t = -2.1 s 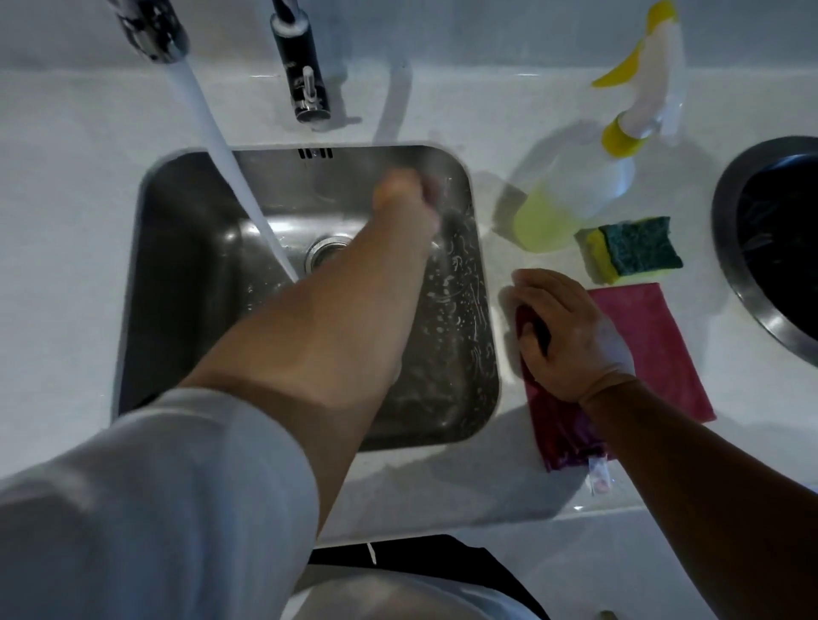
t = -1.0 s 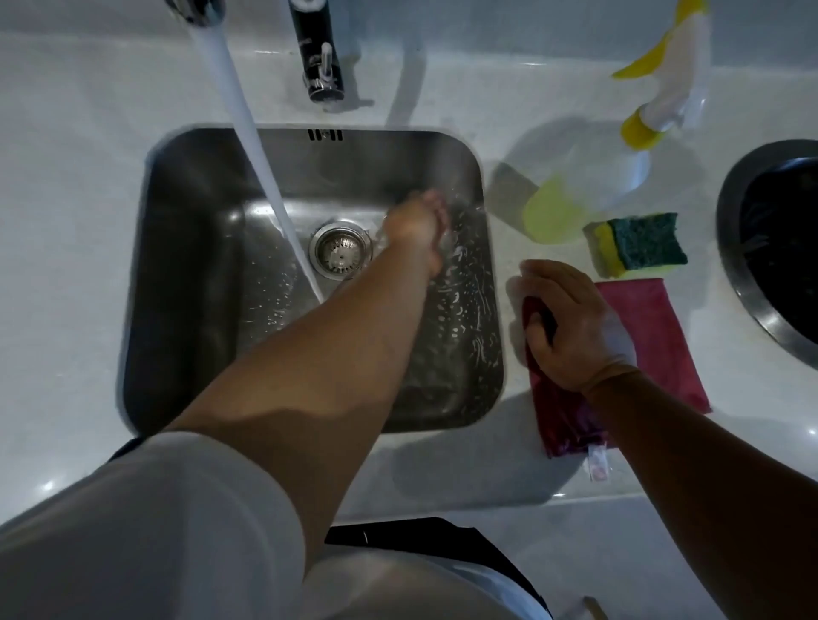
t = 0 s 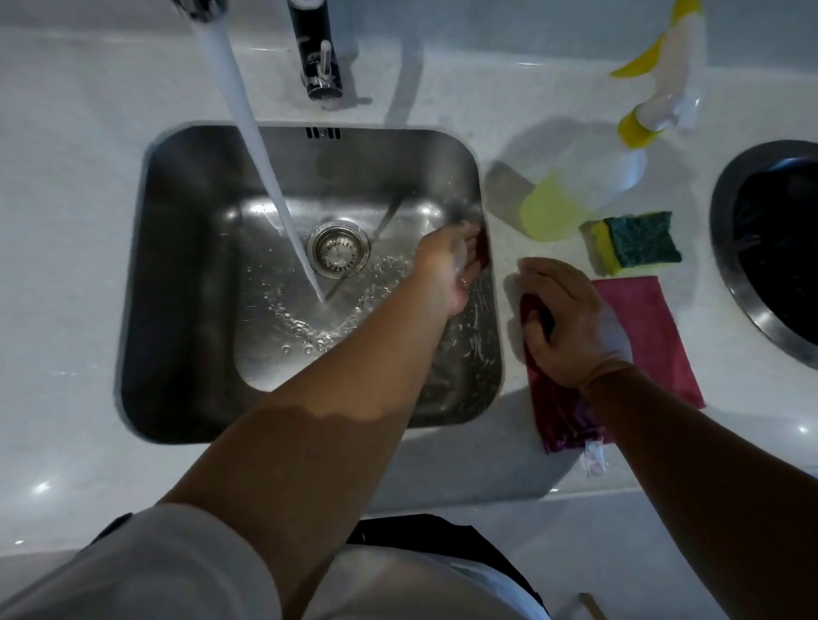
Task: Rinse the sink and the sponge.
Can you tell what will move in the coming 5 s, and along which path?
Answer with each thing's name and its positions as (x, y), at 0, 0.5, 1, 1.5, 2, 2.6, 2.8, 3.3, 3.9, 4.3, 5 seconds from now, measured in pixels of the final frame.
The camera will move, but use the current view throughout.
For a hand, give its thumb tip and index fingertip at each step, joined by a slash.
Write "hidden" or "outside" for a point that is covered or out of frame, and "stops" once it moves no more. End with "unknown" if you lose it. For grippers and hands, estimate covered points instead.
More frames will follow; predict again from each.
left hand: (468, 232)/(483, 230) (307, 281)/(310, 281) (462, 215)/(480, 218) (288, 271)/(295, 257) (467, 275)/(485, 276) (343, 279)/(346, 267) (468, 302)/(485, 300) (294, 271)/(307, 249) (437, 335)/(461, 335) (302, 264)/(319, 247) (412, 318)/(430, 321)

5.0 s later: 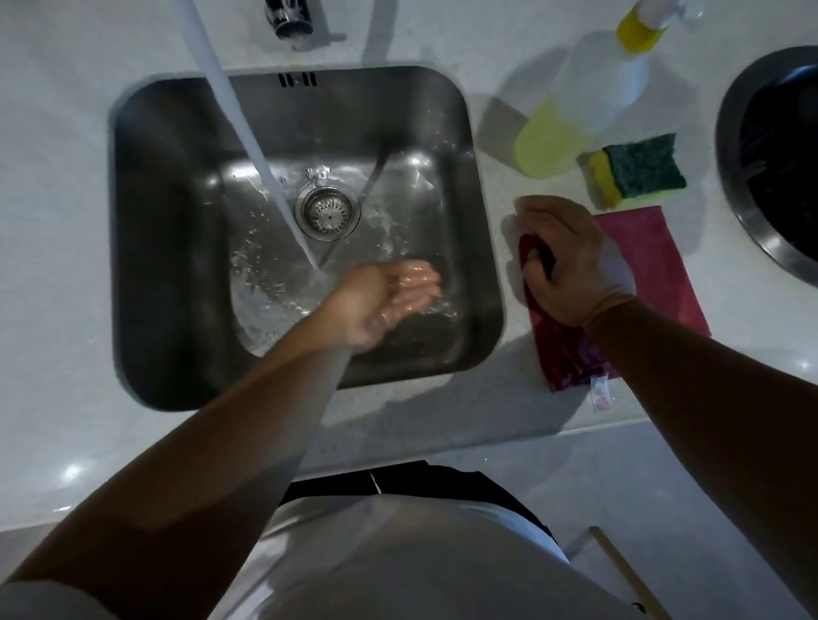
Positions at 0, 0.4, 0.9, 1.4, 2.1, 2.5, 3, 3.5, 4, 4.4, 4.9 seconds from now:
left hand: (409, 270)/(428, 272) (295, 224)/(305, 208) (443, 307)/(459, 317) (284, 224)/(298, 207) (295, 230)/(309, 230) (332, 268)/(343, 267) (305, 240)/(328, 242) (328, 298)/(336, 302) (277, 232)/(307, 236) (359, 282)/(370, 295) (287, 238)/(312, 231)

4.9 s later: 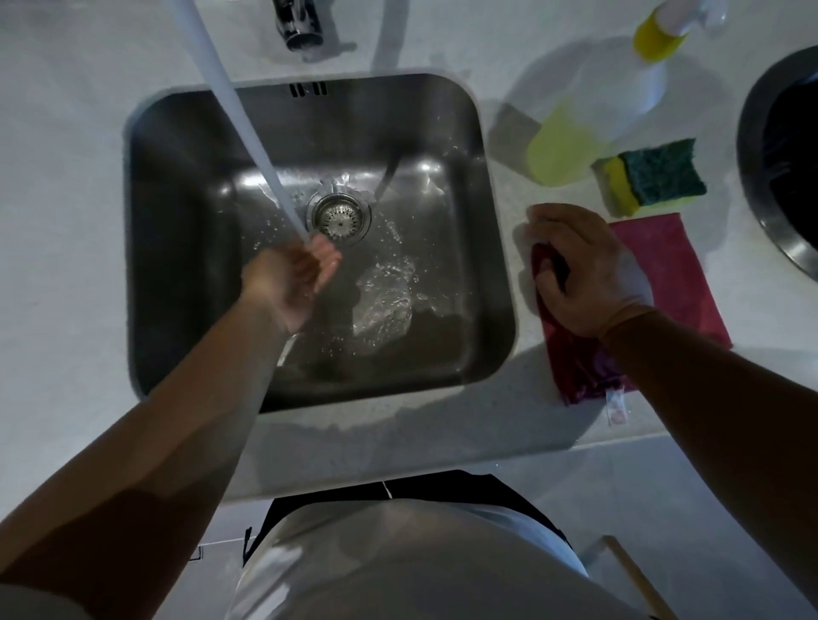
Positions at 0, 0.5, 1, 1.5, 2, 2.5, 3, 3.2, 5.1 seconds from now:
left hand: (297, 247)/(322, 241) (434, 257)/(447, 250) (284, 284)/(294, 278) (211, 314)/(211, 299) (202, 308)/(211, 297) (198, 301)/(214, 287) (203, 303)/(215, 289) (203, 307)/(212, 294) outside
right hand: (545, 262)/(534, 225) (545, 263)/(534, 228) (501, 241)/(493, 230) (301, 172)/(278, 186) (294, 92)/(283, 87) (297, 160)/(264, 177) (317, 50)/(306, 43) (321, 7)/outside (281, 192)/(262, 200)

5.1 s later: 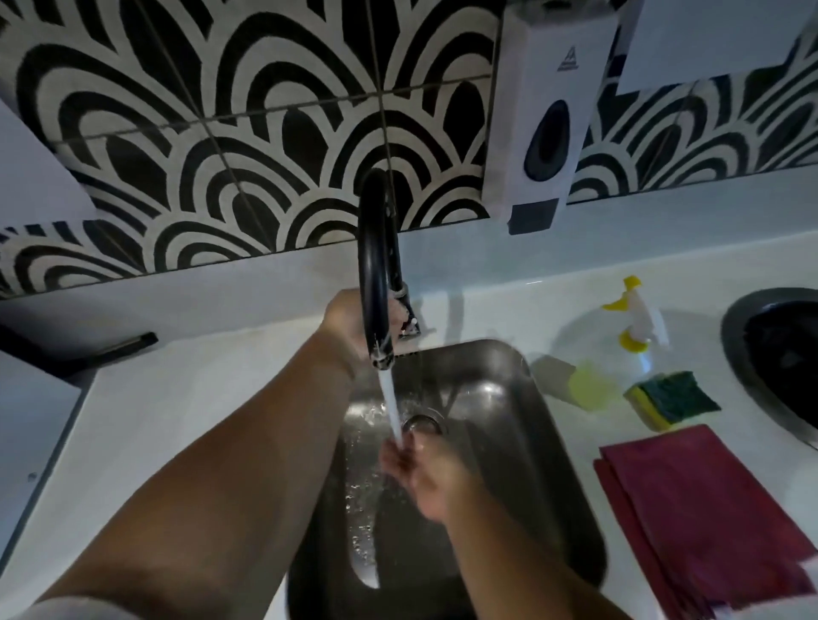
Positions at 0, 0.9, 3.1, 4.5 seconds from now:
left hand: (387, 305)/(397, 306) (390, 440)/(405, 437) (371, 345)/(382, 343) (368, 397)/(379, 404)
right hand: (405, 438)/(391, 444) (427, 266)/(411, 266) (417, 383)/(399, 399) (422, 354)/(403, 363)

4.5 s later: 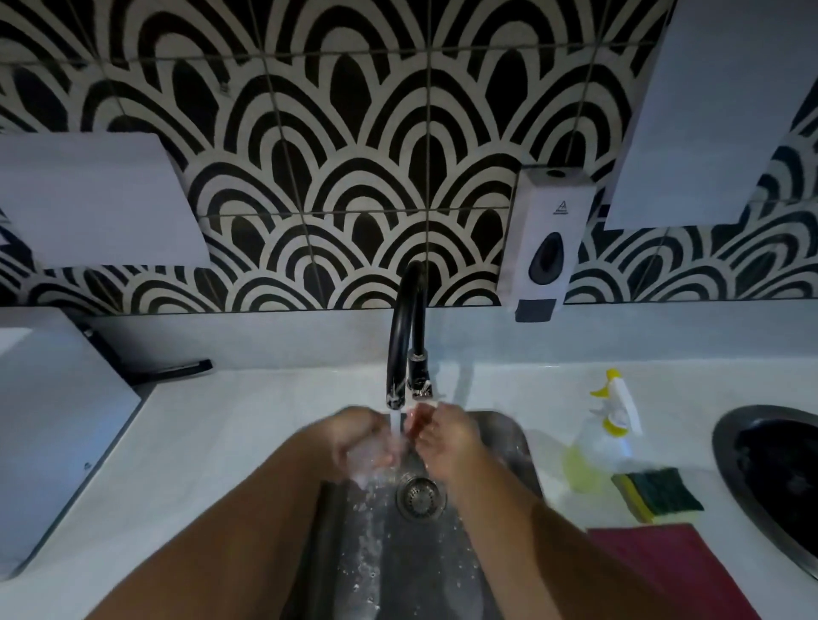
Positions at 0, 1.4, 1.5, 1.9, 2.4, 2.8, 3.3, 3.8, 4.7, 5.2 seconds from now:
black gooseneck faucet: (403, 330) (402, 347) (402, 347) (411, 344) (426, 338) (424, 339) (426, 340) (424, 336) (419, 339) (414, 338)
left hand: (383, 437)/(391, 444) (399, 314)/(408, 331) (406, 318)/(408, 332) (414, 321)/(411, 333) (394, 296)/(418, 327) (433, 319)/(431, 336) (435, 324)/(433, 324) (434, 326)/(429, 323) stops
right hand: (432, 408)/(416, 414) (442, 324)/(420, 330) (441, 371)/(422, 375) (404, 439)/(399, 436) (453, 277)/(431, 285) (443, 395)/(424, 398) (468, 386)/(465, 376) (447, 236)/(437, 224) (476, 356)/(452, 355) (441, 234)/(433, 237)

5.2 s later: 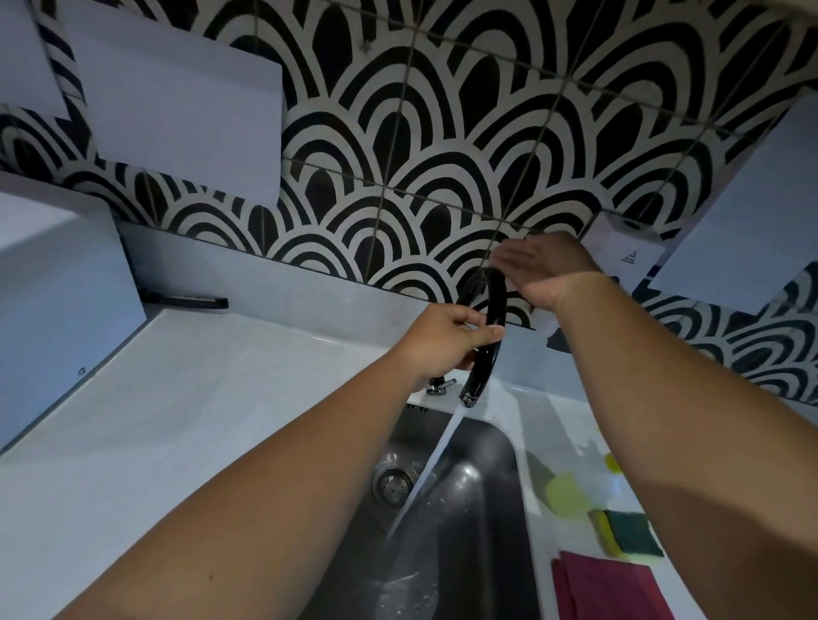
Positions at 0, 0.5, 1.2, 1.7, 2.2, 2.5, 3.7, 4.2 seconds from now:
black gooseneck faucet: (491, 335) (492, 334) (492, 328) (492, 328) (500, 339) (516, 338) (470, 339) (468, 344)
left hand: (502, 329)/(490, 325) (500, 330)/(488, 326) (442, 426)/(450, 439) (492, 356)/(502, 376) (504, 336)/(493, 317) (499, 339)/(496, 323) (370, 473)/(370, 477) (372, 470)/(373, 472)
right hand: (521, 247)/(505, 247) (439, 437)/(423, 439) (515, 305)/(492, 325) (433, 446)/(424, 444) (450, 439)/(446, 429) (478, 341)/(456, 337) (455, 372)/(451, 378) (443, 392)/(456, 391)

